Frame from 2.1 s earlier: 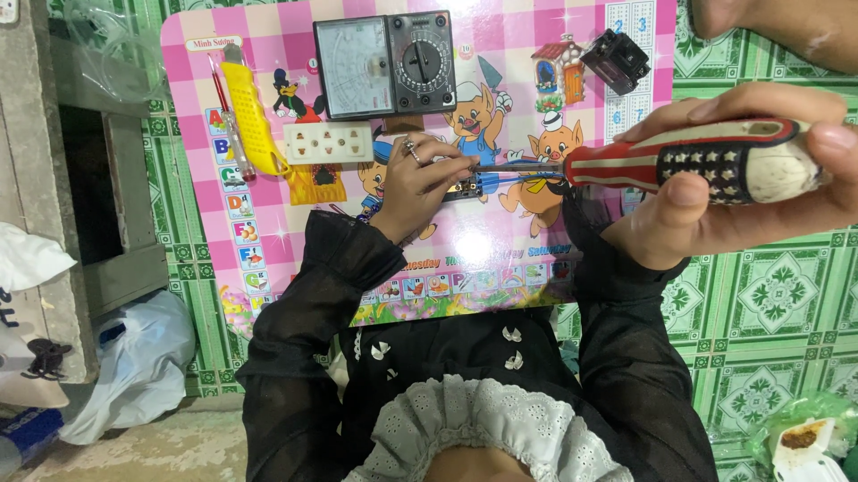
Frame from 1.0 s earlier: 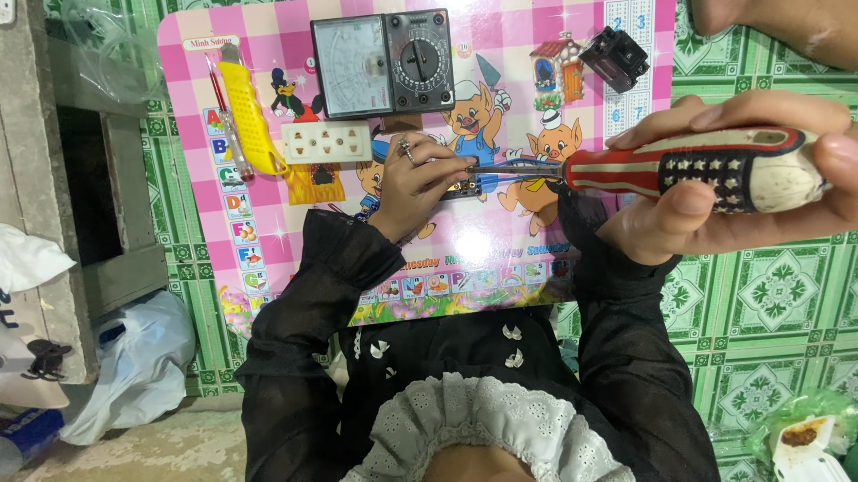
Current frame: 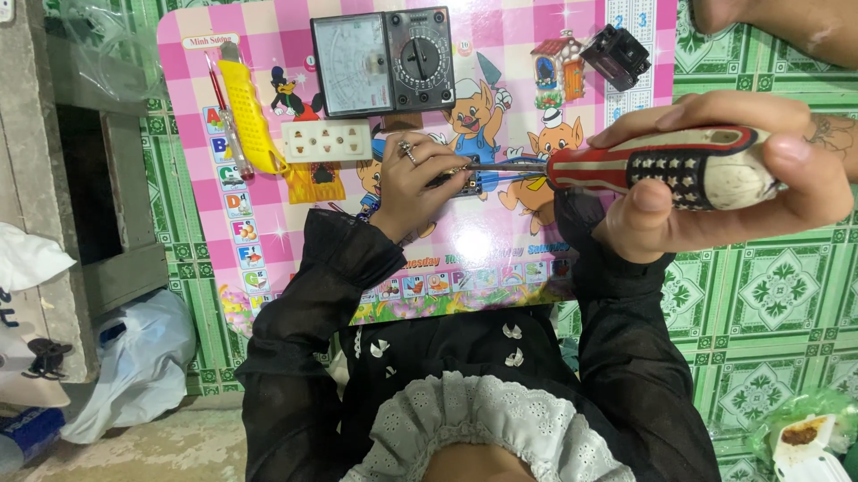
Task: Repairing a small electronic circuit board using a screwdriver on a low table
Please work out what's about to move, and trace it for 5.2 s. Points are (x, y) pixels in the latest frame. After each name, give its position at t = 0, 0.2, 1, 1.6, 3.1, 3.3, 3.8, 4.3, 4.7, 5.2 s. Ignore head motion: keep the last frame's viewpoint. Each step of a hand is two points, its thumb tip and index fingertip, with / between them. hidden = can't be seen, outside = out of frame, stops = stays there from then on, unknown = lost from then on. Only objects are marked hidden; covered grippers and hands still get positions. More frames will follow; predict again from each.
stars-and-stripes handle screwdriver: (625, 167) (614, 165) (561, 153) (540, 164) (545, 168) (549, 160) (546, 159) (548, 149) (546, 155) (550, 156)
left hand: (471, 167)/(464, 163) (469, 165)/(461, 164) (479, 171)/(470, 163) (482, 179)/(471, 163) (482, 190)/(471, 160) stops
right hand: (660, 171)/(786, 147) (631, 168)/(749, 136) (526, 161)/(611, 125) (506, 179)/(564, 141) (533, 181)/(573, 126) (568, 209)/(582, 112) (535, 192)/(577, 113) (568, 176)/(587, 78) (562, 192)/(570, 100) (524, 181)/(592, 99)

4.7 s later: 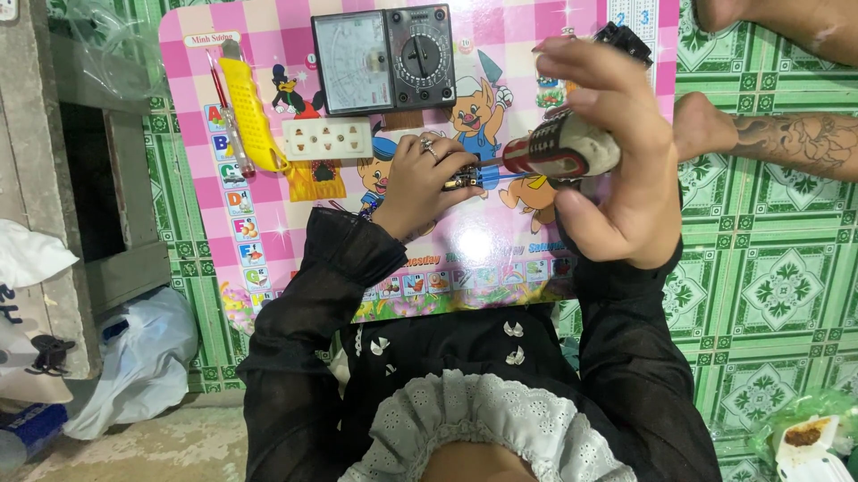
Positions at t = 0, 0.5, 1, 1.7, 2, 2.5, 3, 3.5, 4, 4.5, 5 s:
stars-and-stripes handle screwdriver: (550, 150) (554, 152) (540, 157) (540, 169) (538, 178) (549, 166) (552, 172) (552, 165) (544, 156) (550, 158) (553, 156)
right hand: (566, 188)/(574, 94) (528, 176)/(596, 94) (543, 196)/(562, 118) (563, 212)/(562, 135) (549, 214)/(544, 142) (531, 196)/(577, 135) (530, 223)/(555, 137) (547, 197)/(554, 114) (543, 193)/(555, 118) (527, 181)/(551, 119) (519, 180)/(570, 129)

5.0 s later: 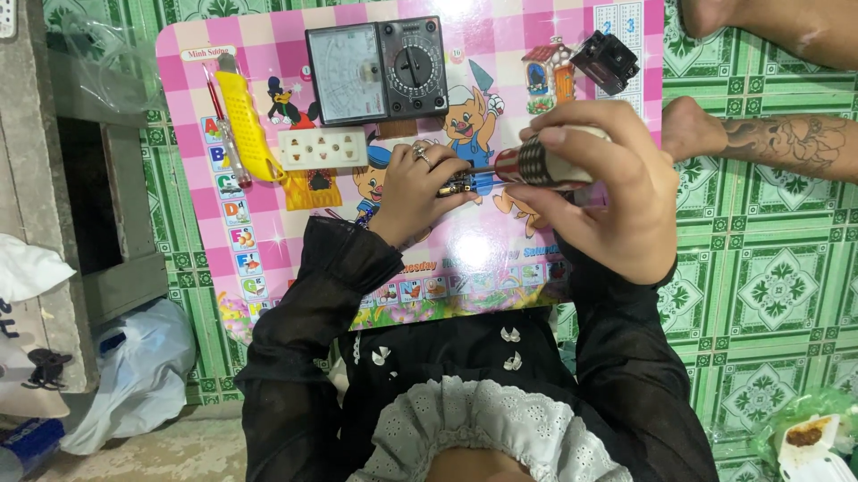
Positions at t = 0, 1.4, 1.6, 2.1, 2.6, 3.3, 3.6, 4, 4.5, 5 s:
stars-and-stripes handle screwdriver: (539, 161) (550, 160) (549, 159) (534, 165) (542, 157) (536, 158) (527, 173) (684, 185) (672, 168) (661, 179)
small black circuit block with blue wires: (453, 183) (452, 184) (452, 185) (451, 183) (451, 184) (451, 185) (452, 186) (434, 176) (421, 188) (421, 188)
left hand: (479, 195)/(467, 165) (479, 196)/(465, 165) (478, 196)/(465, 165) (477, 196)/(465, 165) (476, 196)/(463, 165) (476, 197)/(463, 164) (476, 197)/(463, 164) (456, 194)/(445, 152) (396, 63)/(390, 58) (419, 159)/(420, 156)
right hand: (507, 184)/(554, 134) (509, 186)/(598, 117) (509, 192)/(603, 114) (496, 168)/(572, 121) (491, 144)/(581, 110) (497, 156)/(564, 117) (489, 176)/(543, 143) (672, 204)/(812, 180) (694, 183)/outside (731, 198)/outside

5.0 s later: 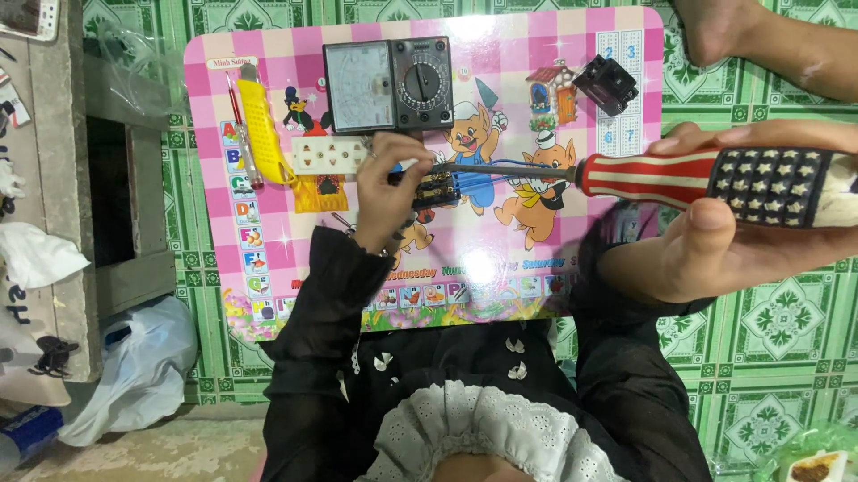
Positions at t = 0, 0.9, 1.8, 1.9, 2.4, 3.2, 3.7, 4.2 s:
stars-and-stripes handle screwdriver: (657, 178) (640, 176) (630, 183) (632, 184) (634, 179) (629, 168) (638, 172) (635, 173)
right hand: (723, 196)/outside (704, 194)/(831, 162) (696, 197)/(810, 167) (699, 200)/(819, 170) (704, 190)/(803, 163) (699, 182)/(796, 153) (702, 194)/(818, 178) (699, 187)/(807, 167)

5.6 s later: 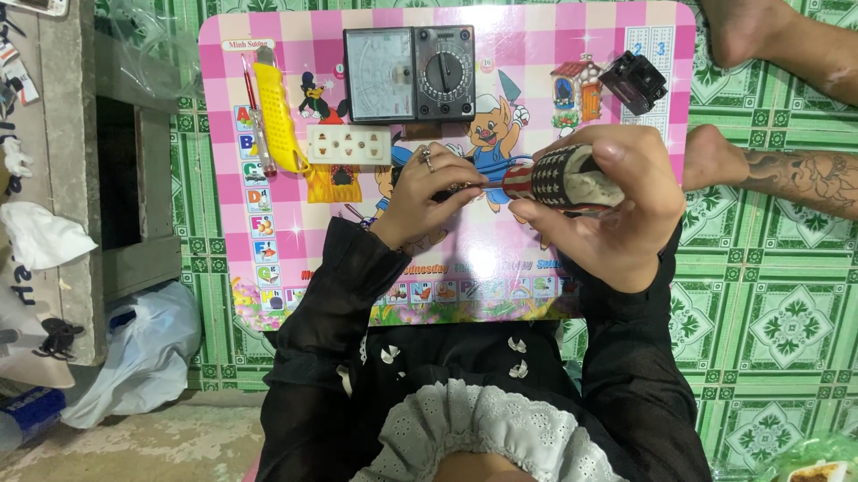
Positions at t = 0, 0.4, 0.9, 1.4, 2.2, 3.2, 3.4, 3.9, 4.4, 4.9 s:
stars-and-stripes handle screwdriver: (547, 179) (543, 178) (535, 173) (533, 170) (530, 170) (529, 182) (525, 184) (524, 185) (530, 197) (535, 193)
left hand: (482, 191)/(484, 184) (482, 190)/(484, 181) (482, 189)/(482, 181) (480, 188)/(478, 181) (481, 188)/(478, 181) (475, 186)/(487, 177) stops
right hand: (513, 204)/(601, 146) (507, 204)/(592, 151) (501, 199)/(580, 146) (496, 199)/(575, 142) (492, 205)/(568, 141) (493, 201)/(558, 145) (508, 206)/(540, 157) (503, 213)/(535, 146) (497, 221)/(543, 155) (489, 231)/(543, 160)

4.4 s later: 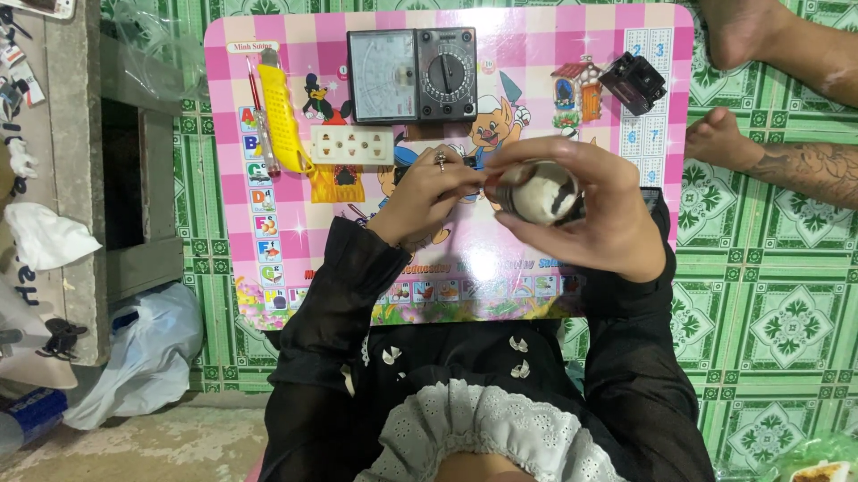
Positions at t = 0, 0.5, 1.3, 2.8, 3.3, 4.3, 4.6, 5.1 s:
stars-and-stripes handle screwdriver: (534, 191) (538, 189) (531, 193) (567, 168) (553, 182) (543, 199) (565, 184) (553, 183)
left hand: (473, 186)/(487, 180) (473, 185)/(490, 175) (480, 205)/(479, 138) (480, 197)/(488, 174) stops
right hand: (500, 217)/(546, 150) (492, 227)/(546, 156) (505, 218)/(558, 158) (616, 171)/(625, 135) (583, 208)/(562, 183) (555, 236)/(565, 201) (546, 201)/(618, 157) (527, 209)/(571, 171)

